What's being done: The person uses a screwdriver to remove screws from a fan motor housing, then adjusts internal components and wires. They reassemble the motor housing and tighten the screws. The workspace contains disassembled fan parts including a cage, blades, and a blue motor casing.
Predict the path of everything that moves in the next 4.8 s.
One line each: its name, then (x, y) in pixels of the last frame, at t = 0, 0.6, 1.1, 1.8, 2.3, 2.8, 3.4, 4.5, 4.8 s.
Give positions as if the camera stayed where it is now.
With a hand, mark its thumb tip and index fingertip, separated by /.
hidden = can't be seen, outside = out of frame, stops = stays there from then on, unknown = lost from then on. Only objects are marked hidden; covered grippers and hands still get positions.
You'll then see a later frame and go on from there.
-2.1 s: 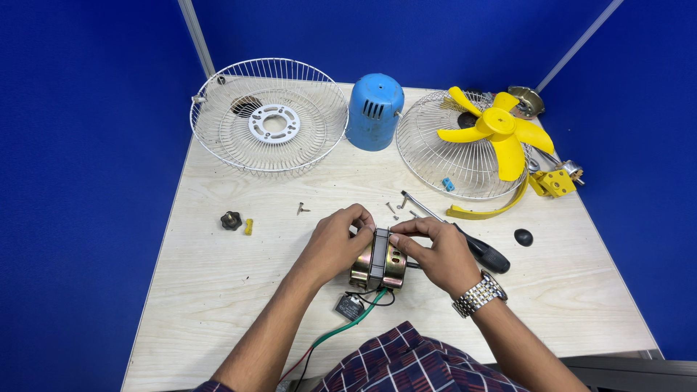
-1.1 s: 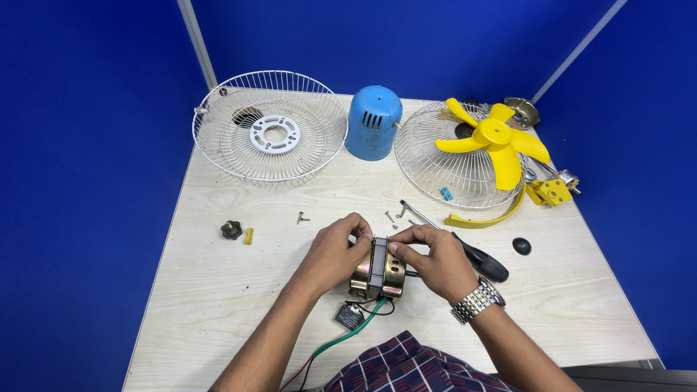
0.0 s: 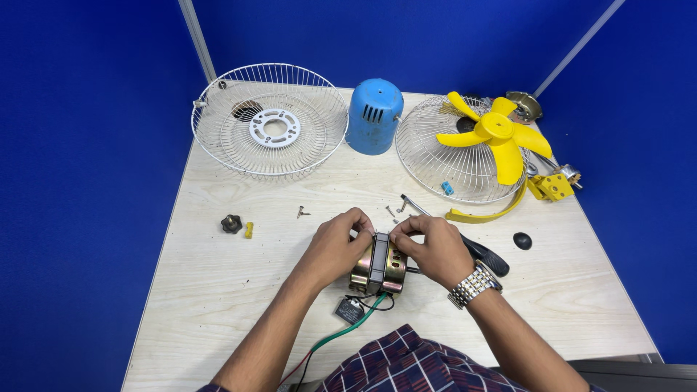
left hand: (369, 233)/(367, 235) (372, 246)/(373, 227) (371, 247)/(373, 231) (372, 247)/(372, 224) (372, 249)/(371, 228) (370, 252)/(371, 227) (373, 235)/(370, 235) stops
right hand: (394, 237)/(396, 236) (395, 239)/(394, 241) (396, 239)/(394, 240) (396, 239)/(393, 241) (395, 239)/(394, 241) (396, 239)/(394, 241) (396, 241)/(394, 242) (400, 246)/(407, 245) (399, 242)/(397, 243)

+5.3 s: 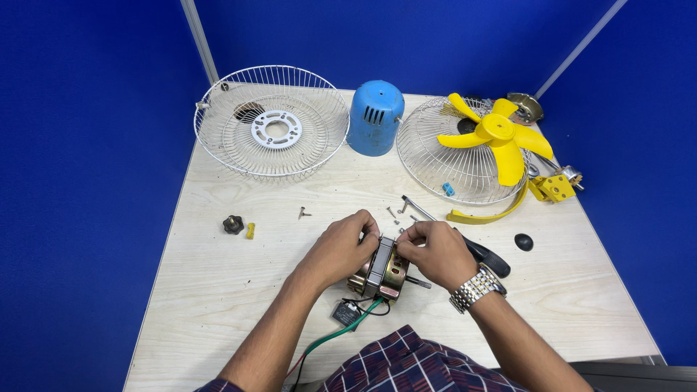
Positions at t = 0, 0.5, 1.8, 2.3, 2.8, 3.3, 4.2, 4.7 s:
long motor housing screw: hidden hidden hidden hidden hidden (409, 243) (402, 228) (400, 227)
left hand: (374, 237)/(373, 238) (374, 238)/(372, 236) (373, 233)/(370, 233) (372, 237)/(371, 234) (373, 237)/(369, 236) (374, 238)/(368, 239) (369, 203)/(359, 213) (393, 216)/(383, 217)
right hand: (399, 247)/(403, 245) (400, 242)/(400, 244) (395, 243)/(392, 247) (395, 244)/(394, 247) (400, 245)/(402, 247) (417, 239)/(413, 242) (416, 231)/(416, 228) (402, 238)/(408, 228)

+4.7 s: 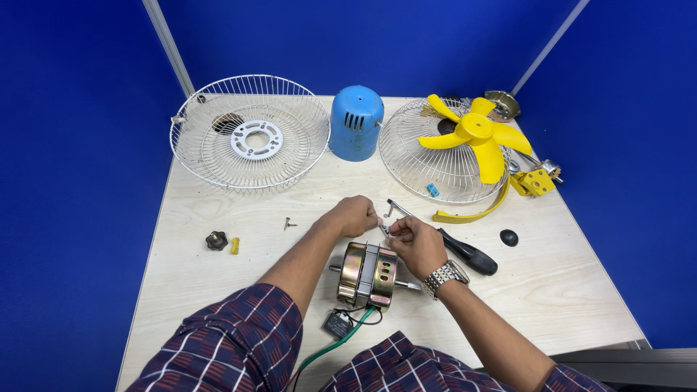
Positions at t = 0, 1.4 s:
metal fan motor with wires: (367, 275) (383, 246)
left hand: (379, 220)/(369, 222) (360, 227)/(377, 229)
right hand: (388, 241)/(394, 232) (397, 275)/(398, 213)

